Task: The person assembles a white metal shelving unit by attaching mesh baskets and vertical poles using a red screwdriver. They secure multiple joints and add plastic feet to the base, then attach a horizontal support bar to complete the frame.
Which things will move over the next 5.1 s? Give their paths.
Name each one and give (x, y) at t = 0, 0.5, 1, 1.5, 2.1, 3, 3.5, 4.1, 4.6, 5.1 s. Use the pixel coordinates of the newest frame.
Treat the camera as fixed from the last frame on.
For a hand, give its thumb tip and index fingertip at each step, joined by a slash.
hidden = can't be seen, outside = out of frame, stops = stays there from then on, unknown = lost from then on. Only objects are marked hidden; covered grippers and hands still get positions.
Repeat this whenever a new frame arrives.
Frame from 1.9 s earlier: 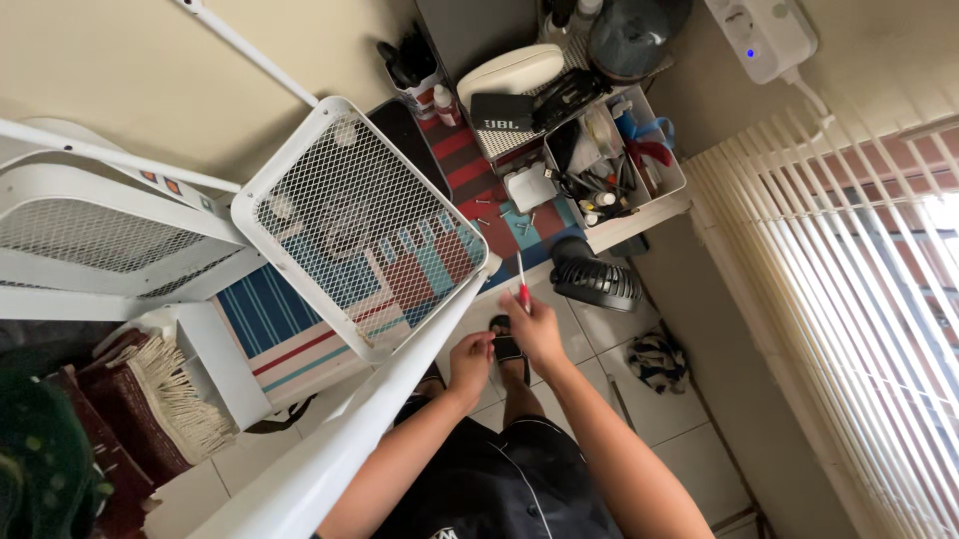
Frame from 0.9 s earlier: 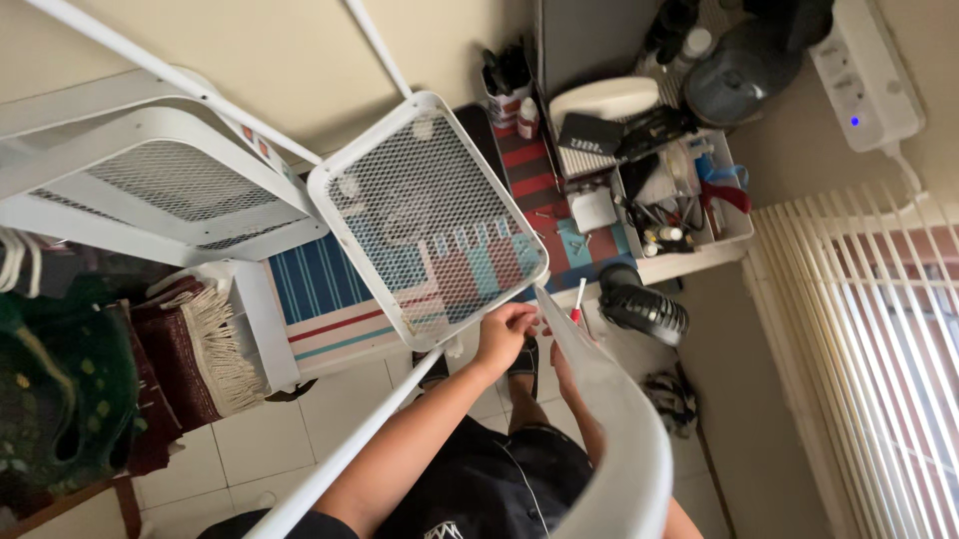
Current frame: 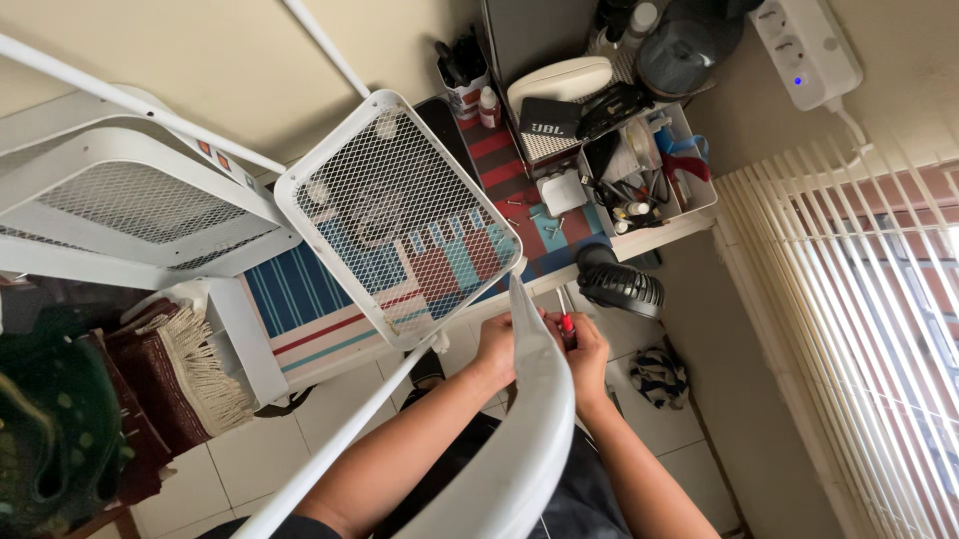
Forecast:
red-handled screwdriver: (566, 322) (581, 312) (580, 289) (611, 312) (637, 204) (575, 230) (529, 295) (474, 373) (482, 375) (485, 374)
white U-shaped tube frame: (532, 434) (532, 434) (532, 434) (532, 434) (532, 434) (532, 434) (532, 434) (596, 337) (661, 382) (634, 426)
left hand: (537, 317)/(541, 315) (545, 323)/(545, 309) (539, 322)/(543, 317) (591, 388)/(586, 361) (581, 308)/(582, 276) (489, 398)/(484, 371) (430, 342)/(430, 313) (450, 342)/(446, 332) (460, 342)/(454, 327) (458, 340)/(452, 332)
right hand: (547, 322)/(554, 318) (558, 317)/(549, 325) (570, 326)/(560, 322) (594, 357)/(581, 356) (620, 259)/(582, 248) (554, 235)/(553, 234) (551, 321)/(552, 315) (478, 385)/(478, 373) (492, 375)/(479, 375) (495, 376)/(478, 376)

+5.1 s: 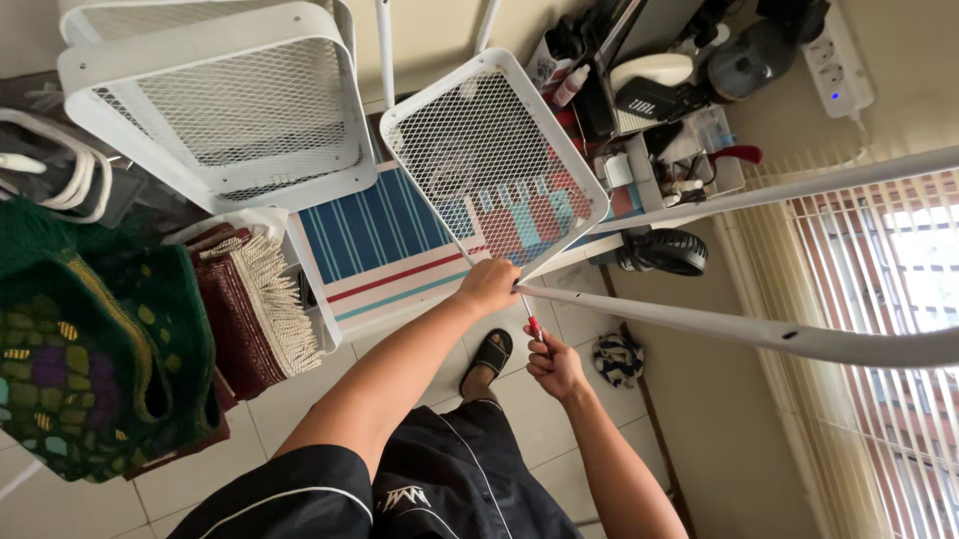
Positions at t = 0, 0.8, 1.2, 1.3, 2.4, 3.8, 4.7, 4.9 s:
white U-shaped tube frame: (749, 332) (747, 320) (754, 311) (754, 300) (771, 269) (746, 302) (715, 303) (713, 302)
right hand: (545, 330)/(528, 330) (547, 322)/(534, 330) (540, 325)/(529, 342) (542, 323)/(536, 338) (544, 320)/(547, 316) (532, 323)/(531, 331) (542, 325)/(538, 331) (547, 324)/(531, 343)

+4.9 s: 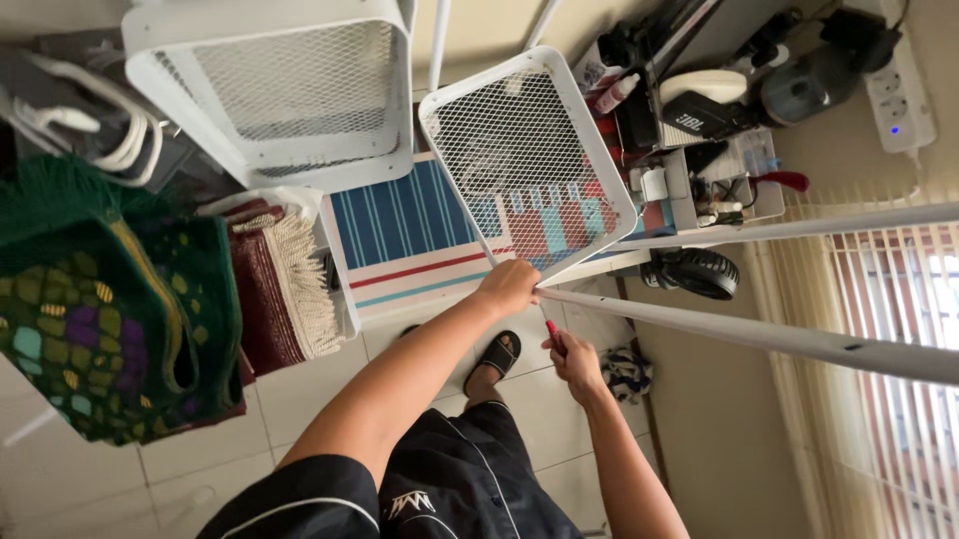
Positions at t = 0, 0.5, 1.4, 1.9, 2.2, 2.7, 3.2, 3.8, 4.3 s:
red-handled screwdriver: (553, 331) (528, 333) (513, 340) (518, 339) (521, 342) (519, 345) (515, 343) (509, 337) hidden
white U-shaped tube frame: (749, 332) (560, 193) (355, 290) (333, 296) (321, 298) (193, 280) (308, 133) (398, 140) (434, 128)
left hand: (537, 301)/(529, 290) (520, 309)/(514, 297) (495, 304)/(500, 296) (492, 298)/(486, 294) (493, 298)/(481, 297) (485, 293)/(478, 294) (477, 299)/(473, 294) (479, 291)/(463, 289) (453, 262)/(458, 264)
right hand: (565, 329)/(547, 347) (541, 335)/(525, 343) (526, 339)/(508, 350) (530, 344)/(515, 352) (534, 342)/(517, 355) (529, 353)/(518, 354) (517, 349)/(514, 347) (515, 336)/(505, 339) (504, 325)/(509, 314)

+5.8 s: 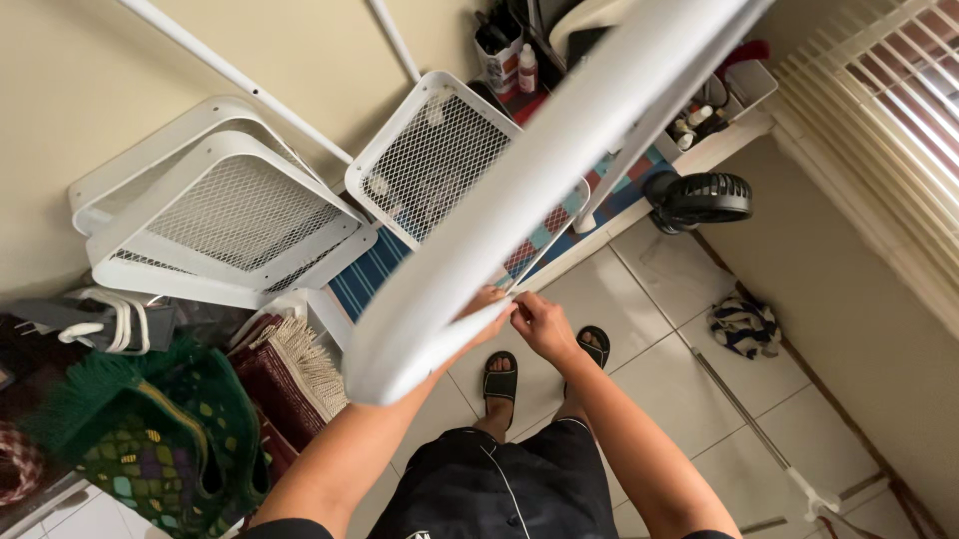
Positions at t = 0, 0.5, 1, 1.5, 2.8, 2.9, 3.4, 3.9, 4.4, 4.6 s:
red-handled screwdriver: hidden (527, 359) (530, 357) (556, 352) (542, 363) (530, 360) (564, 369) (603, 379) hidden hidden
white U-shaped tube frame: (517, 195) (489, 187) (531, 193) (709, 309) (517, 310) (512, 305) (478, 310) (474, 406) (112, 113) outside
left hand: (505, 311)/(497, 311) (513, 302)/(509, 305) (513, 308)/(498, 305) (511, 306)/(499, 291) (515, 312)/(511, 294) (515, 306)/(508, 289) (566, 315)/(542, 307) (503, 382)/(478, 366) (211, 289)/(261, 270) outside/(58, 287)
right hand: (514, 313)/(519, 304) (516, 297)/(516, 312) (523, 296)/(520, 308) (540, 291)/(540, 301) (546, 304)/(540, 304) (539, 301)/(532, 295) (544, 299)/(535, 295) (611, 310)/(604, 303) (587, 194)/(587, 153) (438, 217)/(414, 182)

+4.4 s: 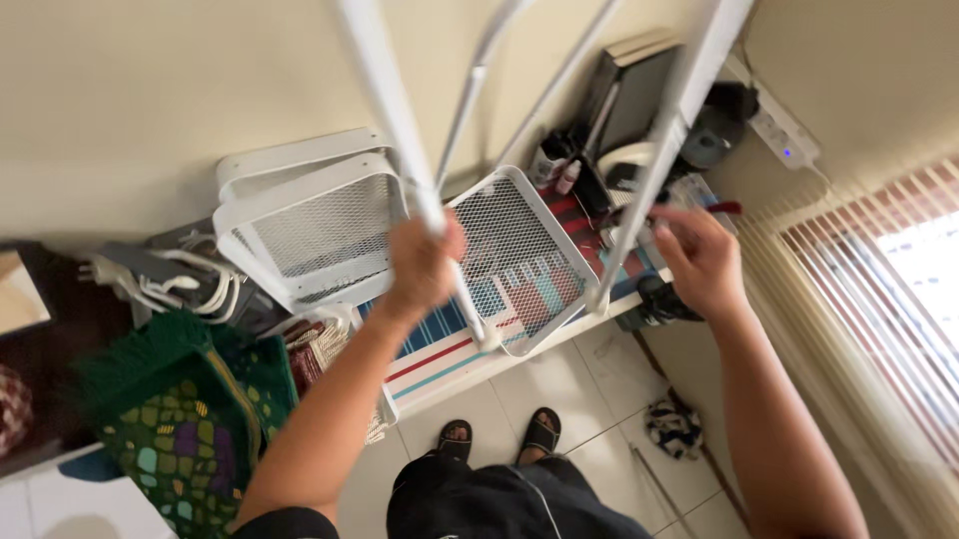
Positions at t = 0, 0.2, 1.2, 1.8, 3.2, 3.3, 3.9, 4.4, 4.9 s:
red-handled screwdriver: hidden hidden hidden hidden hidden hidden (686, 362) (624, 442) (608, 442)
white U-shaped tube frame: (397, 120) (339, 117) outside (537, 120) (444, 185) stops
small silver screw: hidden hidden hidden hidden (632, 341) (641, 346) (627, 401) (628, 403) (596, 376)
left hand: (454, 227)/(460, 233) (369, 134)/(402, 191) (547, 248)/(532, 245) (519, 273)/(508, 273) (591, 333)/(584, 321) (597, 339)/(593, 331) (624, 414)/(613, 392) (617, 399)/(617, 389) (601, 389)/(603, 360)
right hand: (658, 233)/(658, 213) (660, 191)/(634, 181) (631, 247)/(631, 236) (574, 259)/(583, 266) (623, 349)/(634, 335) (631, 357)/(643, 340) (629, 423)/(648, 394) (638, 418)/(643, 416) (610, 387)/(613, 392)

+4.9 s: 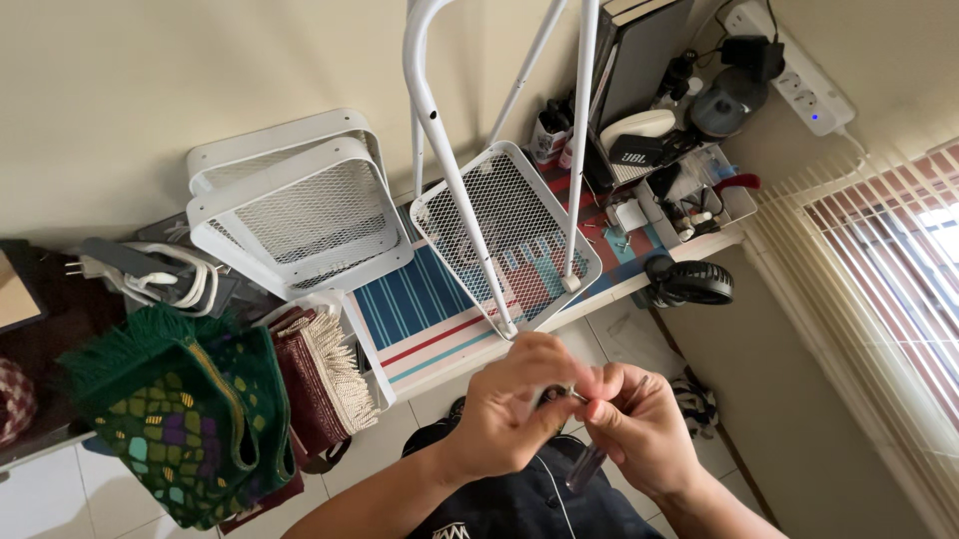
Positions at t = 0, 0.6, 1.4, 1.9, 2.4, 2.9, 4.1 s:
red-handled screwdriver: (589, 461) (574, 450) (596, 315) hidden hidden hidden hidden
white U-shaped tube frame: (448, 162) (448, 162) (448, 162) (339, 191) (329, 272) (586, 204) (425, 311)
small silver screw: (577, 397) (562, 378) hidden hidden hidden hidden hidden
left hand: (576, 420)/(581, 388) (560, 372)/(565, 360) (533, 320)/(523, 304) (449, 258)/(461, 272) (327, 341)/(374, 333) (520, 264)/(553, 260) (385, 383)/(396, 321)
right hand: (595, 403)/(598, 406) (573, 382)/(574, 387) (593, 263)/(592, 267) (554, 244)/(545, 238) (672, 224)/(663, 208) unknown

